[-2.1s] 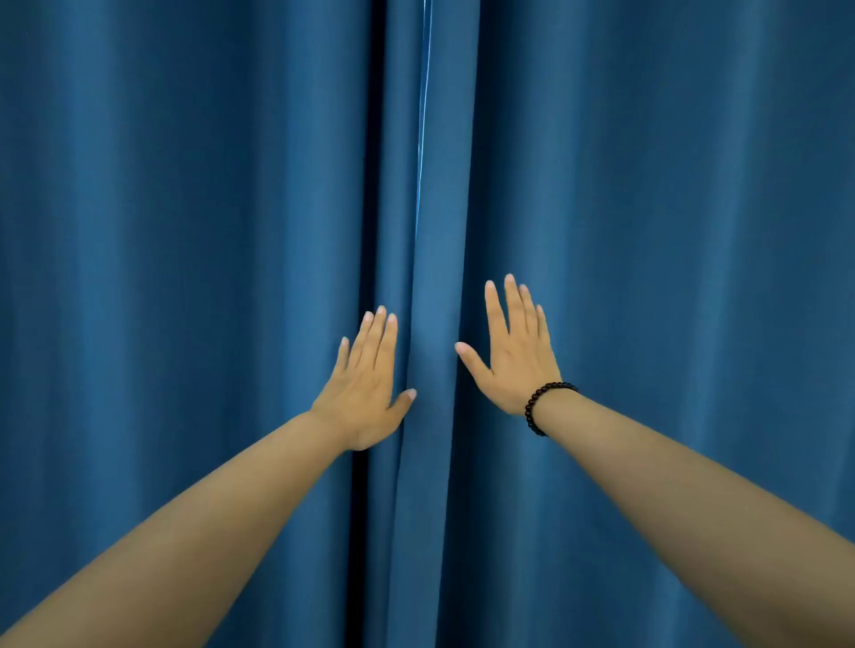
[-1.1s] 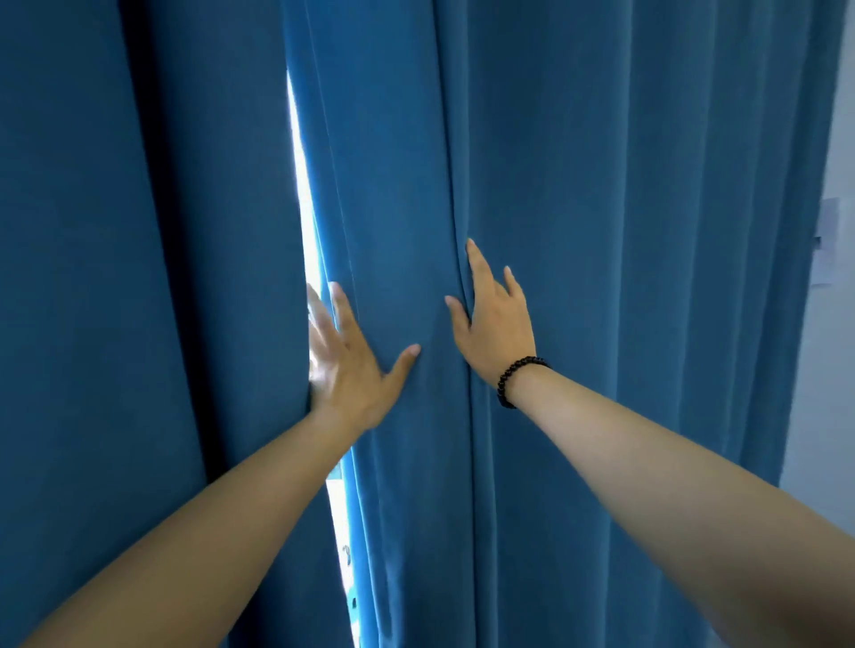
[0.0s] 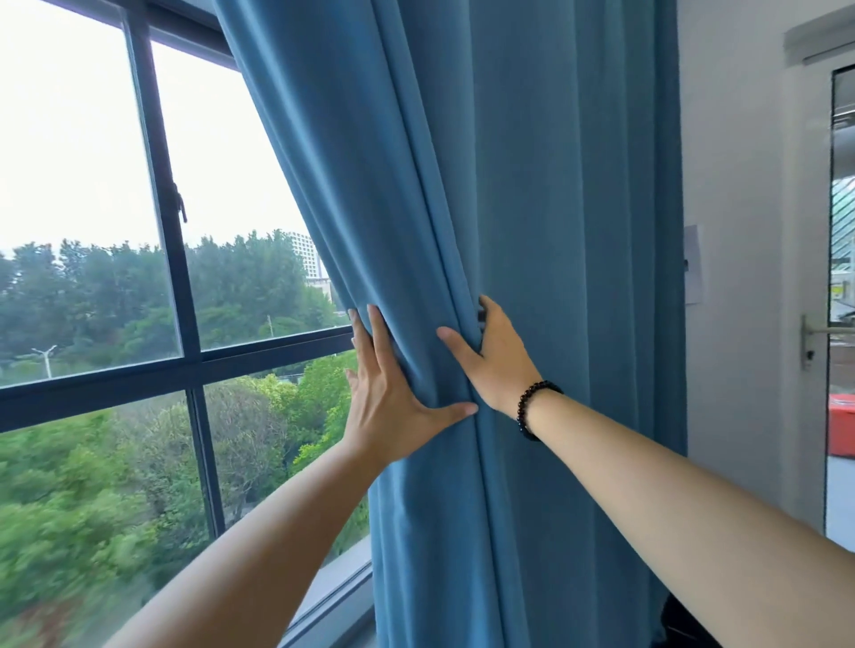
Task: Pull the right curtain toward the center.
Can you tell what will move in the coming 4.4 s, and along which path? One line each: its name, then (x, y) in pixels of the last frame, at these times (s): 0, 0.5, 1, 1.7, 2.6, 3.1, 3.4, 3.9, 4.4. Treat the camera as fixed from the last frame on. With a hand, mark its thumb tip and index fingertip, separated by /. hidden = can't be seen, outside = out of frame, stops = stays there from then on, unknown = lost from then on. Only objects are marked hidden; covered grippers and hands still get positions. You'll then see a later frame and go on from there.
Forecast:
blue curtain panel: (534, 307) (585, 302) (594, 306) (537, 309) (580, 325) (611, 312) (627, 302) (633, 297) (624, 293)
left hand: (480, 402)/(363, 301) (529, 356)/(429, 283) (565, 366)/(500, 310) (550, 344)/(484, 299) (572, 350)/(530, 302) (612, 338)/(568, 295) (633, 333)/(591, 294) (650, 320)/(606, 286) (633, 311)/(597, 281)
right hand: (439, 327)/(477, 297) (504, 310)/(522, 273) (513, 305)/(529, 260) (527, 276)/(561, 235) (562, 282)/(599, 251) (602, 273)/(634, 246) (624, 274)/(650, 248) (638, 269)/(657, 247) (632, 272)/(644, 253)

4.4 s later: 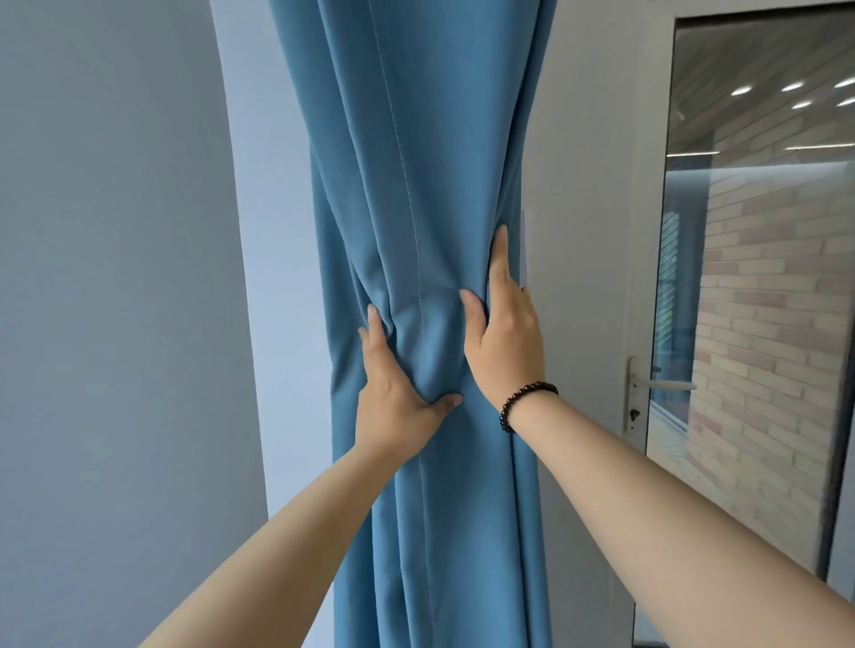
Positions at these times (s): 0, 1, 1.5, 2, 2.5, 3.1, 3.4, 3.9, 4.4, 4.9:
blue curtain panel: (430, 334) (476, 341) (497, 309) (503, 285) (487, 275) (463, 278) (458, 285) (460, 292) (457, 289) (459, 279)
left hand: (461, 396)/(368, 306) (488, 364)/(427, 311) (517, 345)/(479, 300) (531, 327)/(494, 292) (524, 323)/(481, 290) (481, 329)/(456, 291) (464, 350)/(466, 304) (500, 337)/(467, 317) (496, 339)/(463, 316) (494, 342)/(462, 319)
right hand: (465, 287)/(503, 231) (486, 298)/(548, 259) (515, 290)/(557, 255) (513, 286)/(560, 245) (504, 269)/(515, 232) (477, 274)/(478, 232) (472, 273)/(472, 237) (466, 271)/(469, 237) (466, 273)/(471, 238) (437, 232)/(474, 181)

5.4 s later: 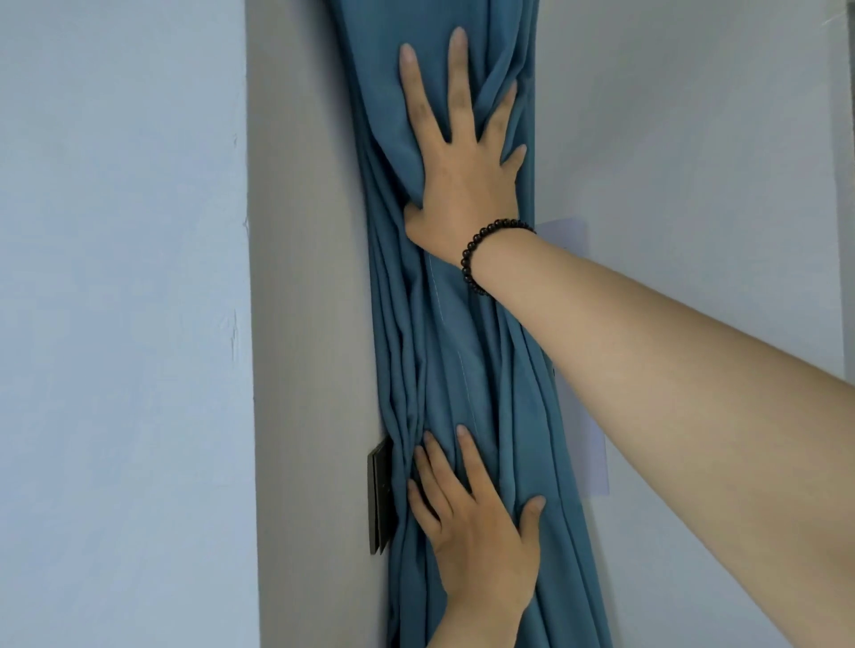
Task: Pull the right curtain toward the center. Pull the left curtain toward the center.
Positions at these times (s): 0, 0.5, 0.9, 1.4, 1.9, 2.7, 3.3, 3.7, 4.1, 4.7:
blue curtain panel: (454, 327) (455, 312) (463, 320) (456, 350) (460, 414) outside hidden hidden hidden hidden
left hand: (544, 500)/(454, 433) (564, 451)/(447, 359) (557, 423)/(438, 342) (556, 466)/(470, 376) (535, 558)/(446, 428) outside unknown
right hand: (430, 201)/(414, 56) (452, 203)/(426, 97) (440, 209)/(426, 114) (436, 243)/(431, 156) (402, 286)/(416, 160) (283, 435)/(376, 73) unknown

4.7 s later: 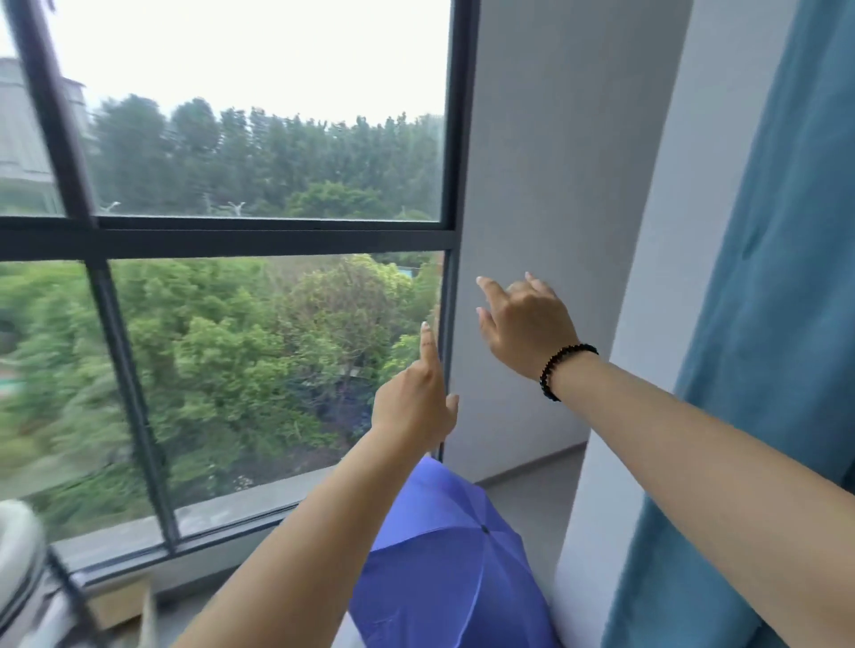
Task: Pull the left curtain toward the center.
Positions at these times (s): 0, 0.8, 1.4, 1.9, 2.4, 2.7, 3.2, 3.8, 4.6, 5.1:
left hand: (452, 385)/(418, 313) outside unknown
right hand: (487, 317)/(489, 287) outside unknown

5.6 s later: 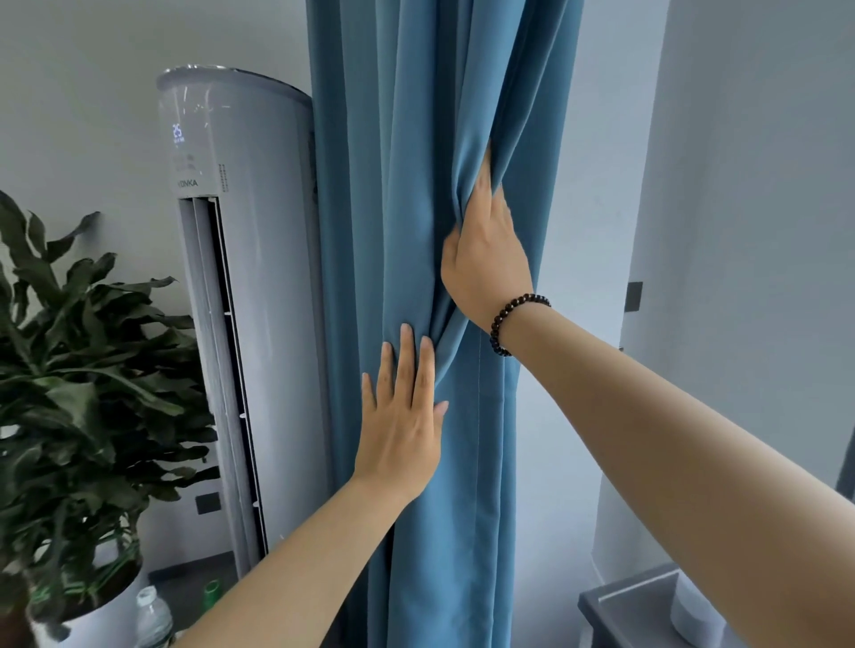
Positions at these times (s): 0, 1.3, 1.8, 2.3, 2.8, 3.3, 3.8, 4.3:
blue curtain panel: (421, 307) (429, 278) (404, 294) (388, 306) (369, 284) (374, 278) (369, 279) (361, 270)
left hand: (443, 400)/(417, 335) (447, 358)/(419, 301) (391, 352)/(378, 296) (396, 339)/(367, 302) (378, 331)/(341, 286) (358, 336)/(350, 286) (366, 325)/(345, 290) (362, 314)/(343, 277)
right hand: (468, 233)/(486, 145) (449, 199)/(482, 167) (367, 222)/(407, 165) (359, 235)/(383, 179) (335, 226)/(352, 181) (352, 218)/(375, 176) (352, 225)/(366, 182) (344, 220)/(355, 181)

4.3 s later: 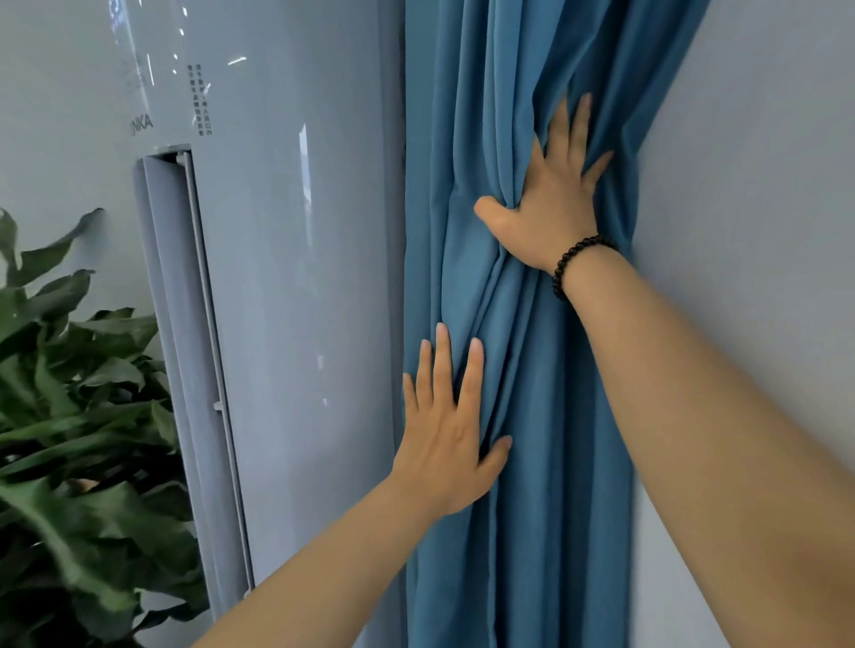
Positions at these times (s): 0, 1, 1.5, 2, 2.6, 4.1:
blue curtain panel: (518, 327) (487, 318) (478, 291) (469, 293) (457, 298) (505, 308)
left hand: (510, 431)/(471, 342) (494, 375)/(465, 326) (496, 342)/(464, 309) (480, 336)/(453, 311) (480, 352)/(449, 315) (519, 531)/(478, 415)
right hand: (482, 199)/(519, 95) (462, 206)/(484, 152) (461, 207)/(484, 161) (449, 218)/(464, 176) (439, 239)/(454, 201) (487, 341)/(553, 287)

